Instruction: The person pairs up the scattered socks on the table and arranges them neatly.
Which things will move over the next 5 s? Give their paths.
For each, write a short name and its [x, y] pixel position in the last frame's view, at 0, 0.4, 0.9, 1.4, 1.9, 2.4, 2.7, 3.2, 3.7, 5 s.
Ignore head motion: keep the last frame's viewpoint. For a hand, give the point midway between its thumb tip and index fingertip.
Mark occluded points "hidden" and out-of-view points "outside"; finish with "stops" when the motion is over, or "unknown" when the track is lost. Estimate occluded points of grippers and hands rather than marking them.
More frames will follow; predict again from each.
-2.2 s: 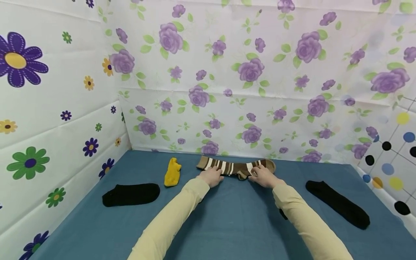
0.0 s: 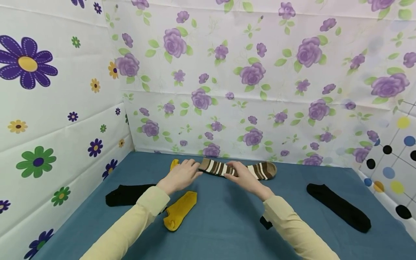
left hand: [199, 170] [181, 171] [157, 172] [143, 173] [128, 178] [119, 184] [117, 186] [117, 188] stops
right hand: [222, 168] [211, 170] [198, 171] [185, 175] [175, 180] [167, 185] [164, 187] [162, 188] [161, 188] [156, 190]

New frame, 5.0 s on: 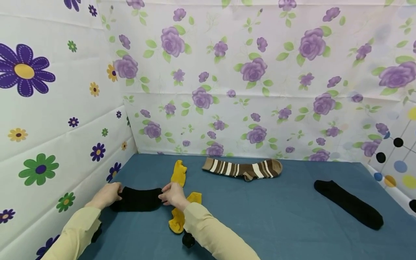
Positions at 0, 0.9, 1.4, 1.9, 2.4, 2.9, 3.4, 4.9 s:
black ankle sock: [136, 200] [139, 197] [143, 195] [150, 190] [158, 186] [168, 182] [178, 178] [199, 174]
left hand: [120, 194] [125, 188] [130, 185] [137, 181] [144, 176] [153, 173] [162, 170] [183, 166]
right hand: [160, 193] [161, 188] [166, 184] [172, 180] [180, 176] [190, 171] [198, 168] [219, 164]

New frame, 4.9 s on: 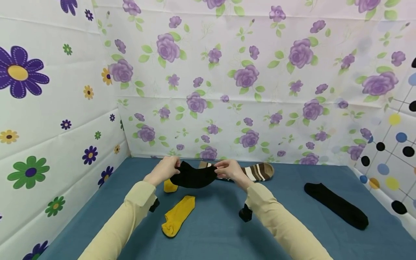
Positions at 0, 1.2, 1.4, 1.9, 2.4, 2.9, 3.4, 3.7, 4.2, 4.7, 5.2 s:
black ankle sock: [193, 177] [213, 180] [216, 181] [222, 185] [229, 189] [234, 195] [237, 198] [238, 199] stops
left hand: [177, 169] [196, 173] [198, 173] [204, 177] [208, 182] [214, 187] [215, 189] [215, 191] [214, 192] [214, 188] [219, 190]
right hand: [213, 167] [232, 170] [236, 171] [242, 174] [247, 181] [253, 186] [255, 188] [256, 189] [257, 192] [260, 191] [268, 190]

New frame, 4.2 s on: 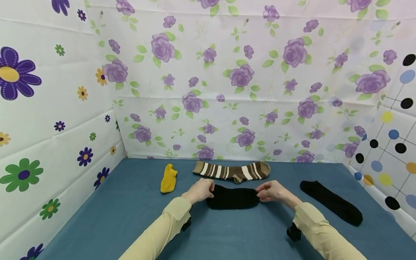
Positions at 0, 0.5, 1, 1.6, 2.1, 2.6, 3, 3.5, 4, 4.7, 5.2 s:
black ankle sock: [332, 202] [332, 202] [332, 202] [332, 202] [332, 202] [332, 202] [322, 200] [321, 200] [320, 202] [312, 204] [315, 202]
left hand: [210, 192] [210, 188] [216, 189] [224, 190] [227, 192] [234, 193] [241, 193] [244, 194] [252, 196] [259, 200] [270, 199]
right hand: [253, 191] [256, 190] [264, 188] [277, 185] [291, 182] [299, 183] [301, 185] [300, 185] [298, 187] [286, 190] [299, 187]

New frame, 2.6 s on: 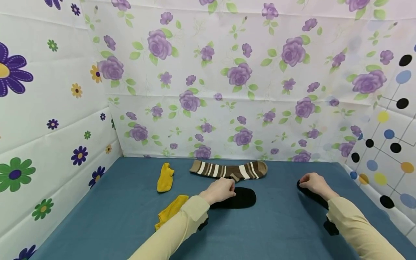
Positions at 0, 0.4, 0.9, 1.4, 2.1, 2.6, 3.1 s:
black ankle sock: [319, 199] [319, 200] [318, 200] [317, 201] [309, 204] [311, 201] [311, 201]
left hand: [231, 192] [239, 192] [242, 193] [249, 195] [257, 200] [268, 198] [280, 198]
right hand: [296, 182] [298, 184] [297, 184] [295, 186] [283, 189] [296, 186] [309, 187]

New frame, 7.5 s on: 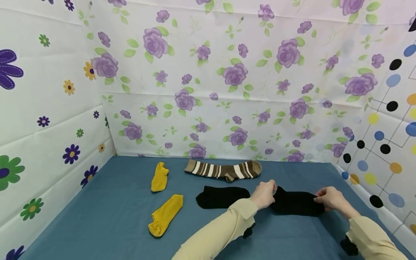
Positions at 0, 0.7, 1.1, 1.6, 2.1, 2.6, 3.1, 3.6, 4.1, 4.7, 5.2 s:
black ankle sock: [296, 203] [289, 197] [282, 195] [273, 191] [263, 189] [251, 187] [243, 186] [235, 187] [228, 190] [225, 193] [225, 195]
left hand: [270, 193] [262, 190] [256, 188] [247, 186] [237, 185] [227, 183] [218, 183] [212, 184] [204, 187] [201, 191] [199, 192]
right hand: [310, 197] [302, 191] [297, 189] [288, 186] [279, 184] [267, 180] [259, 180] [251, 180] [244, 182] [240, 186] [240, 187]

